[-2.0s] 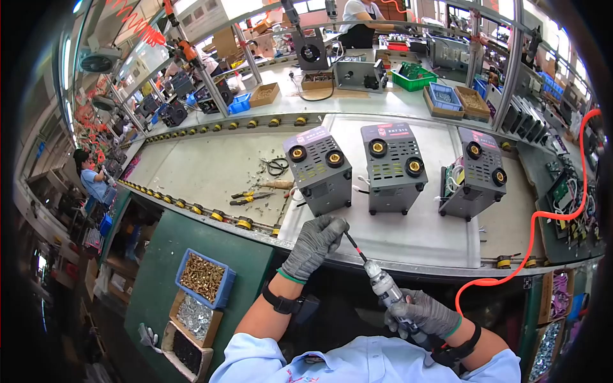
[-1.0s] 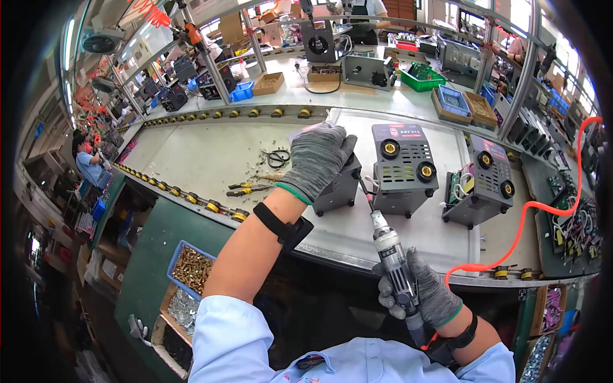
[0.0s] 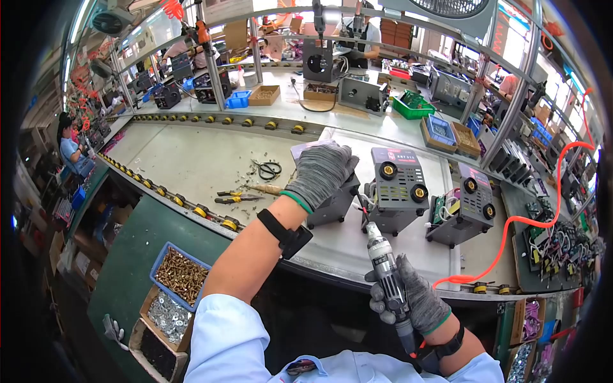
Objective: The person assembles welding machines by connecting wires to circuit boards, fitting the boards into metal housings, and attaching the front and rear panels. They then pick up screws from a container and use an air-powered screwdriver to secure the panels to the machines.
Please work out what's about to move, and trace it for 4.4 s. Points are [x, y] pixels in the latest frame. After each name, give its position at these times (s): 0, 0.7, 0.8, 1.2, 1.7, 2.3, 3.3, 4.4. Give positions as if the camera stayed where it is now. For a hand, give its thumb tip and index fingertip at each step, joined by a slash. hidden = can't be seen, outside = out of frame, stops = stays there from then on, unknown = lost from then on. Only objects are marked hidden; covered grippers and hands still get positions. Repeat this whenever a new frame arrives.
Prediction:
silver air-powered screwdriver: [385, 266] [411, 303] [414, 302] [405, 301] [392, 304] hidden [408, 307] [433, 294]
left hand: [355, 160]/[339, 162] [377, 219]/[362, 222] [360, 233]/[356, 243] [353, 235]/[357, 236] [354, 234]/[356, 236] [357, 228]/[358, 241] [369, 227]/[367, 239] [396, 205]/[389, 212]
right hand: [408, 254]/[371, 277] [423, 308]/[401, 314] [420, 312]/[405, 311] [409, 314]/[399, 308] [409, 307]/[387, 316] unknown

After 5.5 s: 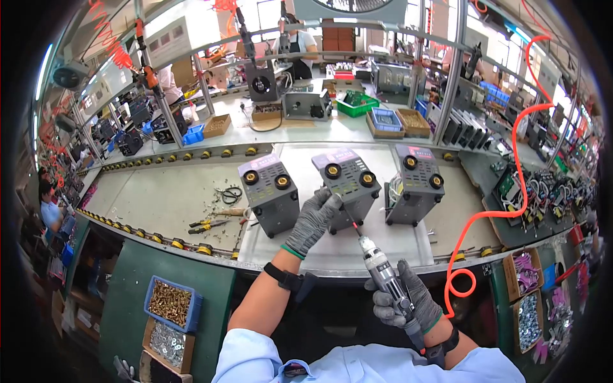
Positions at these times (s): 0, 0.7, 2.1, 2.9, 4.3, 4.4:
silver air-powered screwdriver: [382, 273] [373, 273] [373, 275] [401, 287] [401, 295] [407, 293]
left hand: [338, 197]/[341, 198] [338, 195]/[341, 196] [320, 189]/[332, 205] [350, 237]/[355, 240] [366, 228]/[363, 243] [373, 222]/[370, 239]
right hand: [408, 260]/[371, 286] [400, 260]/[357, 285] [399, 263]/[359, 284] [427, 277]/[390, 300] [423, 286]/[393, 310] [430, 283]/[397, 310]

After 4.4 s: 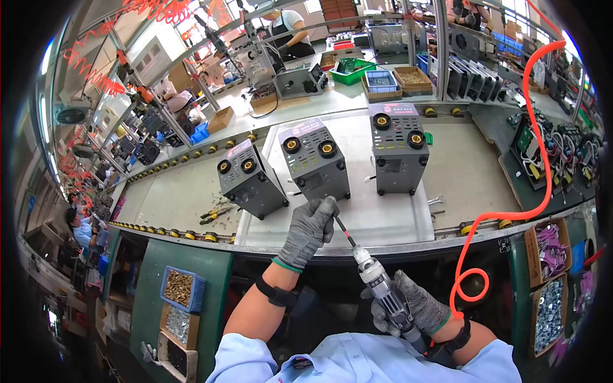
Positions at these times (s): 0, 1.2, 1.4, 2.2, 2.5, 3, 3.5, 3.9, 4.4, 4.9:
silver air-powered screwdriver: [375, 279] [370, 235] [371, 237] [364, 237] [365, 234] [364, 232] [363, 232] [360, 232] [384, 260] [438, 259]
left hand: [331, 196]/[335, 215] [338, 133]/[324, 140] [338, 131]/[325, 137] [338, 132]/[326, 140] [339, 133]/[327, 140] [337, 131]/[326, 138] [336, 132]/[326, 137] [332, 131]/[323, 137] [381, 229]/[390, 233] [377, 207]/[384, 212]
right hand: [404, 269]/[366, 298] [400, 226]/[360, 250] [400, 223]/[357, 248] [392, 224]/[354, 249] [395, 220]/[354, 246] [395, 216]/[351, 243] [395, 215]/[350, 241] [393, 218]/[351, 242] [410, 261]/[373, 273] [448, 277]/[427, 267]

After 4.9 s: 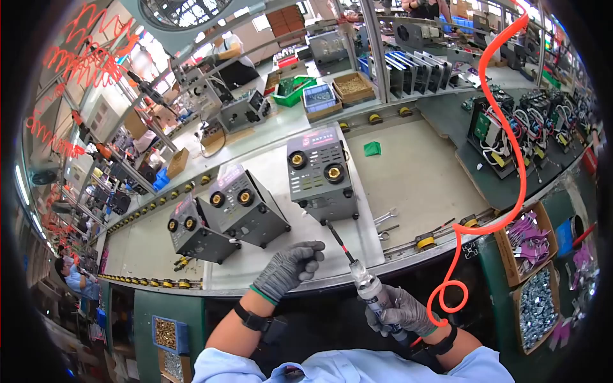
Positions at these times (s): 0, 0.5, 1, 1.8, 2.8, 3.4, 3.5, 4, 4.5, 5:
silver air-powered screwdriver: [374, 295] [363, 296] [337, 306] [326, 313] [353, 296] [358, 286] [358, 284] [361, 286] [358, 288] [347, 287]
left hand: [309, 247]/[321, 247] [315, 236]/[322, 240] [293, 233]/[301, 241] [288, 239]/[288, 251] [294, 196]/[302, 203] [311, 201]/[309, 205] [311, 201]/[309, 206] [309, 202]/[315, 197] [305, 202]/[318, 186] [301, 199]/[319, 185]
right hand: [382, 315]/[365, 301] [372, 312]/[362, 305] [344, 319]/[338, 313] [333, 322]/[328, 318] [368, 307]/[345, 304] [371, 295]/[352, 300] [372, 292]/[353, 298] [373, 281]/[354, 298] [387, 269]/[345, 299] [378, 268]/[334, 297]

